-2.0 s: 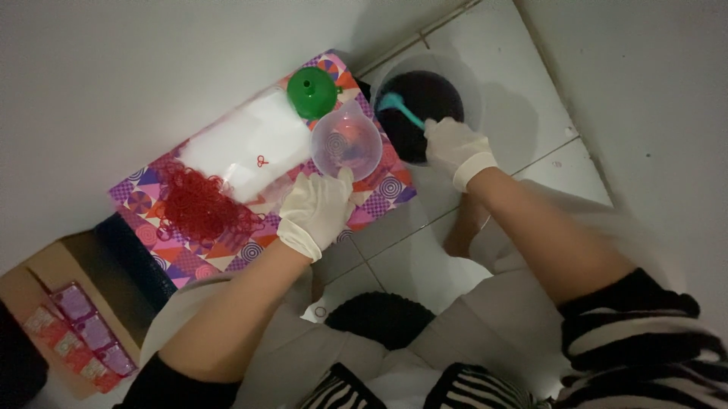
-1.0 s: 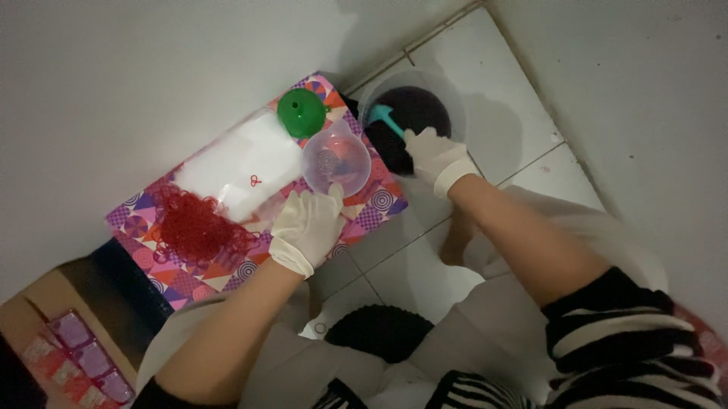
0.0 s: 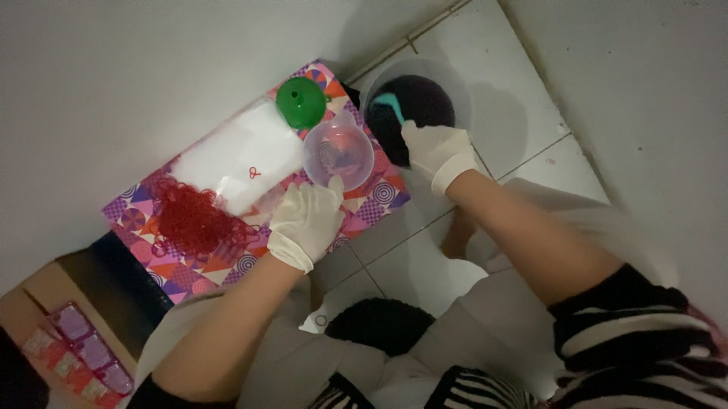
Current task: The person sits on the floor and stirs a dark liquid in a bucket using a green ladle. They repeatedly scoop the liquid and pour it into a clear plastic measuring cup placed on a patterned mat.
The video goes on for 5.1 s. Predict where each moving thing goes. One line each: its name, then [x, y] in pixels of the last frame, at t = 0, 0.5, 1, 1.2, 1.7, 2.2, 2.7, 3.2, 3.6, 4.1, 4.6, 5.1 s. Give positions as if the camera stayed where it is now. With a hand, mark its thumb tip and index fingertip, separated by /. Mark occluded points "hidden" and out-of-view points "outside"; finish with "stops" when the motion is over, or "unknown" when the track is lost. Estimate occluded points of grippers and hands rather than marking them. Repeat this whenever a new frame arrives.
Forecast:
teal plastic ladle: [397, 110] [434, 129] [400, 100] [433, 104] [392, 135] [439, 114] [395, 114] [427, 144] [398, 107] [427, 144] [426, 91] [400, 153]
left hand: [339, 211]/[335, 180] [337, 212]/[333, 189] [336, 213]/[332, 192] [335, 212]/[332, 189] [336, 203]/[330, 191] [332, 204]/[329, 193] [333, 208]/[329, 194] [335, 208]/[329, 198] [338, 205]/[331, 196] [338, 207]/[331, 199] [337, 205]/[334, 192] [337, 204]/[335, 183]
right hand: [421, 150]/[421, 143] [446, 163]/[444, 169] [432, 143]/[416, 114] [447, 152]/[441, 122] [418, 154]/[416, 165] [452, 153]/[445, 145] [425, 153]/[412, 134] [441, 168]/[441, 175] [430, 141]/[413, 127] [436, 173]/[440, 184] [441, 141]/[438, 111] [422, 178]/[419, 182]

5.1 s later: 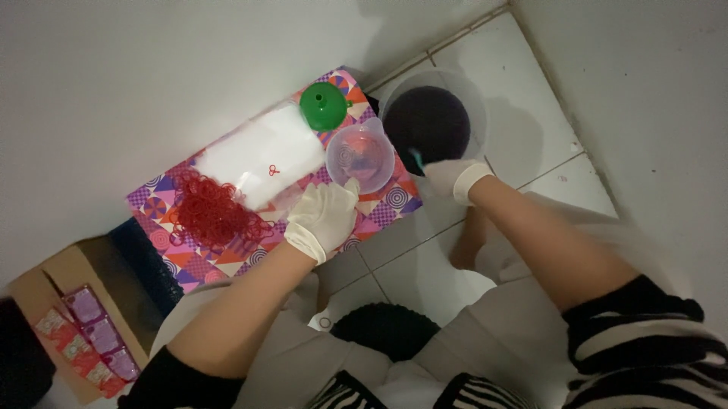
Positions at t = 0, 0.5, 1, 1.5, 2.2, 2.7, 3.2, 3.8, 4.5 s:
teal plastic ladle: [417, 158] [459, 121] [410, 145] [453, 135] [454, 105] [454, 113] [453, 120] [416, 137] [427, 160]
left hand: [352, 204]/[351, 184] [352, 204]/[346, 198] [356, 202]/[348, 201] [354, 201]/[346, 200] [354, 204]/[348, 198] [352, 205]/[349, 190] [357, 208]/[352, 185] [359, 206]/[350, 193] [359, 205]/[353, 193]
right hand: [437, 184]/[433, 188] [453, 141]/[466, 155] [426, 172]/[431, 177] [462, 168]/[466, 174] [457, 148]/[456, 135] [434, 171]/[436, 174] [460, 153]/[462, 157] [430, 147]/[441, 157] [458, 174]/[460, 188]

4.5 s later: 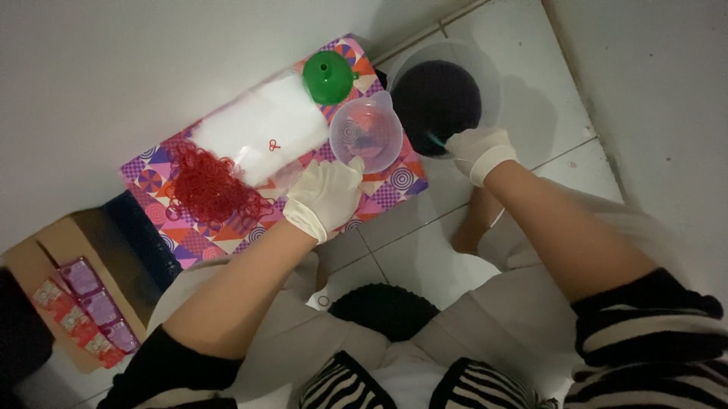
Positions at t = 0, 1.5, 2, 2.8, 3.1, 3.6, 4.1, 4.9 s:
teal plastic ladle: [436, 140] [464, 114] [428, 97] [430, 133] [424, 112] [462, 108] [431, 115] [462, 84]
right hand: [468, 156]/[469, 170] [483, 157]/[475, 148] [464, 137]/[448, 112] [460, 152]/[465, 164] [453, 136]/[460, 147] [474, 140]/[480, 153] [458, 143]/[465, 151] [483, 134]/[483, 120]

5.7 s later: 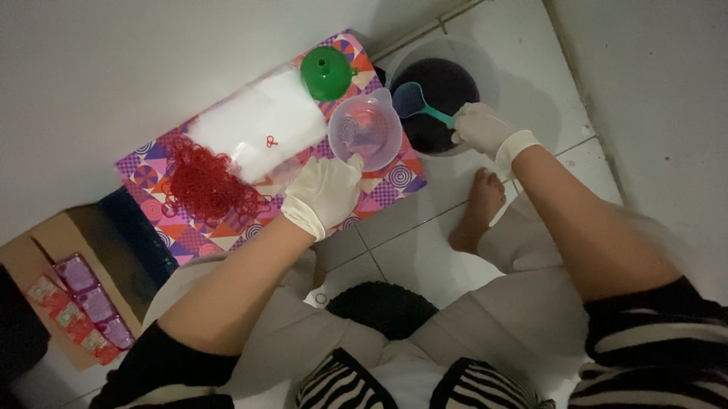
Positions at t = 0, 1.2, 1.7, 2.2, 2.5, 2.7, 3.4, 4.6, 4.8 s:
teal plastic ladle: [425, 108] [428, 114] [446, 90] [451, 136] [425, 113] [428, 99] [428, 126] [432, 132] [417, 127]
right hand: [458, 130]/[456, 116] [458, 126]/[458, 122] [482, 129]/[478, 110] [469, 141]/[478, 160] [455, 122]/[455, 121] [456, 117]/[461, 108] [479, 149]/[470, 146] [459, 162]/[467, 172] [441, 152]/[445, 130]

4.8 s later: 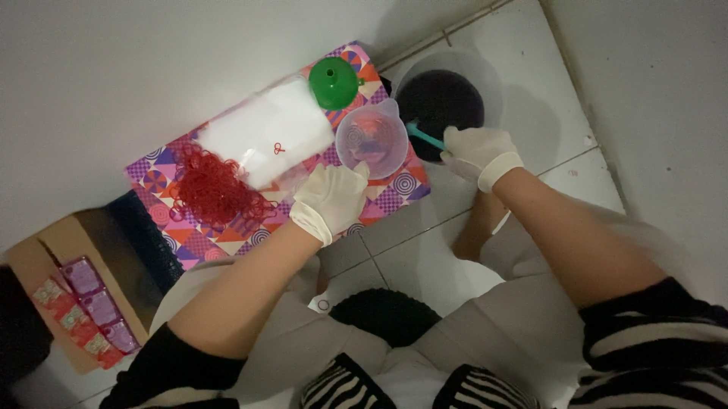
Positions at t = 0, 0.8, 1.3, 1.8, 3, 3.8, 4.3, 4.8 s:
teal plastic ladle: [422, 135] [462, 137] [448, 122] [451, 139] [457, 140] [426, 129] [472, 114] [431, 109]
right hand: [446, 159]/[450, 138] [494, 145]/[492, 150] [472, 158]/[472, 166] [480, 160]/[482, 170] [481, 162]/[483, 172] [461, 160]/[466, 163] [480, 150]/[482, 159] [459, 153]/[465, 161]

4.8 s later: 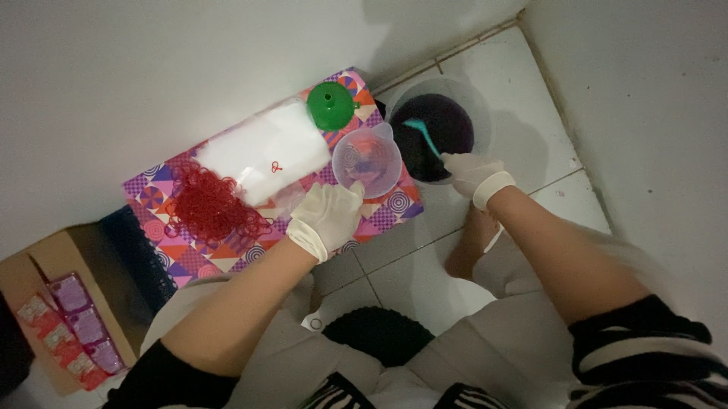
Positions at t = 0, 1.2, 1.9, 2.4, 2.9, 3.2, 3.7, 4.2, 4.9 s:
teal plastic ladle: [424, 133] [423, 135] [462, 134] [434, 128] [435, 171] [420, 158] [419, 123] [454, 130] [419, 153]
right hand: [451, 175]/[457, 182] [452, 174]/[460, 182] [474, 173]/[473, 181] [465, 179]/[458, 179] [461, 182]/[464, 192] [452, 170]/[450, 180] [463, 161]/[445, 142] [483, 171]/[471, 159] [449, 175]/[448, 179]

